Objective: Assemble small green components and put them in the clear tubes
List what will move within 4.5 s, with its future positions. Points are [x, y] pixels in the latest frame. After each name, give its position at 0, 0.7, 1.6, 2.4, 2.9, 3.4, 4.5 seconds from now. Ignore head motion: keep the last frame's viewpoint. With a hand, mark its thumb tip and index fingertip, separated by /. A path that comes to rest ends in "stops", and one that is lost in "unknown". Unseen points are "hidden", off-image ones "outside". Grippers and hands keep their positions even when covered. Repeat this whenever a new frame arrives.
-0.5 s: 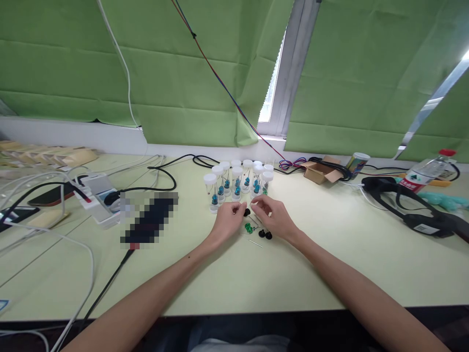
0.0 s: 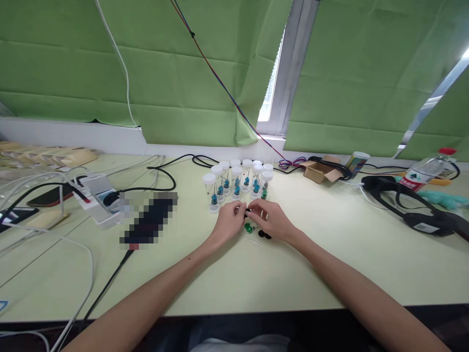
left hand: [248, 203]/[245, 218] [241, 206]/[246, 204] [243, 214]/[244, 215] [248, 211]/[251, 211] [245, 211]/[248, 215] [243, 213]/[244, 218] [245, 215]/[245, 219]

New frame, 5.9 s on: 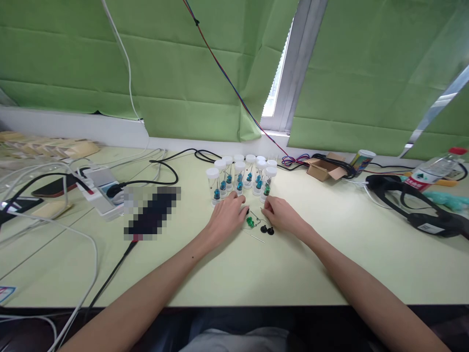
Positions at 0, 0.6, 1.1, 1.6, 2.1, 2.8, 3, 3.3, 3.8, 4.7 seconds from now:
left hand: [246, 206]/[244, 207] [248, 208]/[244, 207] [245, 213]/[242, 210] [244, 212]/[242, 212] [241, 207]/[242, 210] [237, 185]/[242, 203] [237, 188]/[244, 200] [232, 194]/[237, 195] [239, 200]/[241, 205] [243, 203]/[242, 208]
right hand: [265, 209]/[268, 212] [267, 209]/[268, 212] [268, 210]/[268, 211] [268, 208]/[267, 211] [266, 203]/[265, 207] [262, 205]/[259, 207] [262, 206]/[258, 207] [263, 206]/[257, 205] [263, 203]/[257, 203] [263, 200]/[260, 202]

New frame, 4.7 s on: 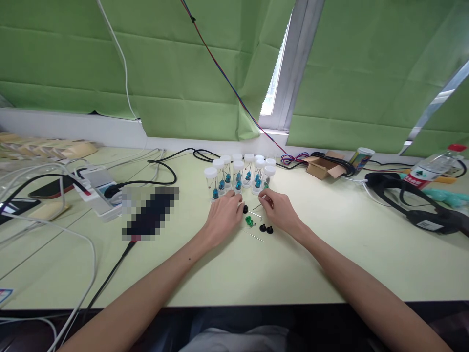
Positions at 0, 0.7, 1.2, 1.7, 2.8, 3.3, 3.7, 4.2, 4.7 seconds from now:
small green component: [249, 221] [249, 221] [249, 221] [249, 221] [250, 221] [252, 220] [253, 206] stops
thin metal rod: [256, 207] [254, 206] [255, 202] [257, 202] [262, 202] [269, 196] [264, 200] stops
left hand: [241, 202]/[241, 207] [245, 209]/[245, 211] [243, 203]/[244, 205] [246, 209]/[249, 207] [246, 222]/[253, 224] [245, 218]/[253, 223] [249, 207]/[255, 207] stops
right hand: [262, 199]/[258, 201] [261, 197]/[259, 200] [262, 193]/[263, 195] [264, 193]/[263, 193] [268, 189]/[267, 190] [279, 182]/[278, 183] [271, 187]/[271, 187] stops

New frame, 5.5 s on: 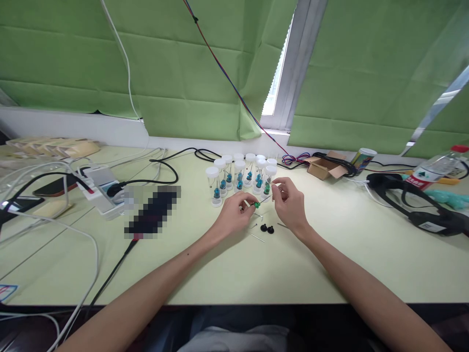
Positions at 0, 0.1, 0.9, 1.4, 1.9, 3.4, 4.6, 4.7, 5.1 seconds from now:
small green component: [256, 205] [257, 205] [258, 209] [260, 209] [239, 185] hidden [233, 181] stops
left hand: [254, 207]/[259, 205] [255, 206]/[259, 206] [264, 213]/[266, 210] [264, 213]/[265, 213] [246, 187]/[243, 186] [250, 198]/[249, 199] [240, 183]/[239, 181] stops
right hand: [273, 186]/[273, 186] [271, 187]/[271, 187] [266, 192]/[265, 190] [265, 192]/[264, 189] [266, 188]/[265, 189] [278, 185]/[278, 202] unknown

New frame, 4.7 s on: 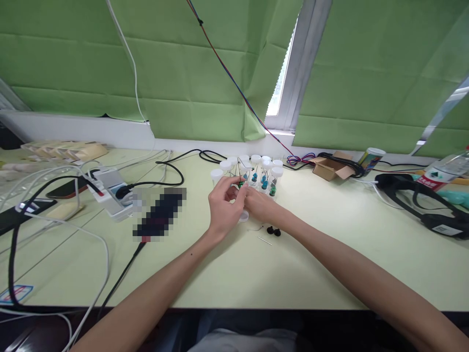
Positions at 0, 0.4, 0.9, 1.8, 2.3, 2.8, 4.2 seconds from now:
small green component: [240, 183] [242, 184] [244, 187] [248, 192] [250, 195] [252, 197] [262, 209]
left hand: [247, 185]/[246, 183] [249, 187]/[248, 185] [250, 188]/[249, 186] [255, 192]/[254, 191] [256, 196]/[256, 194] [257, 197]/[257, 195] [264, 198]/[265, 206]

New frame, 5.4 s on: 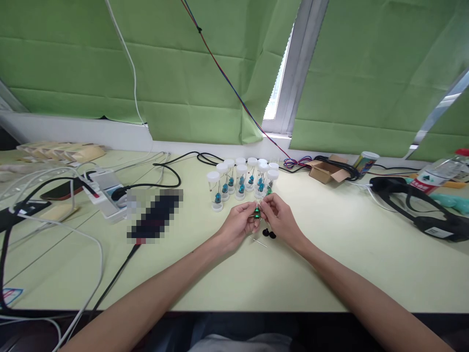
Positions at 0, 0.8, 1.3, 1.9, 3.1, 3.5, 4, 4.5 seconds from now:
left hand: [261, 202]/[262, 209] [267, 206]/[264, 208] [270, 213]/[261, 215] [270, 212]/[267, 216] [261, 201]/[263, 212] stops

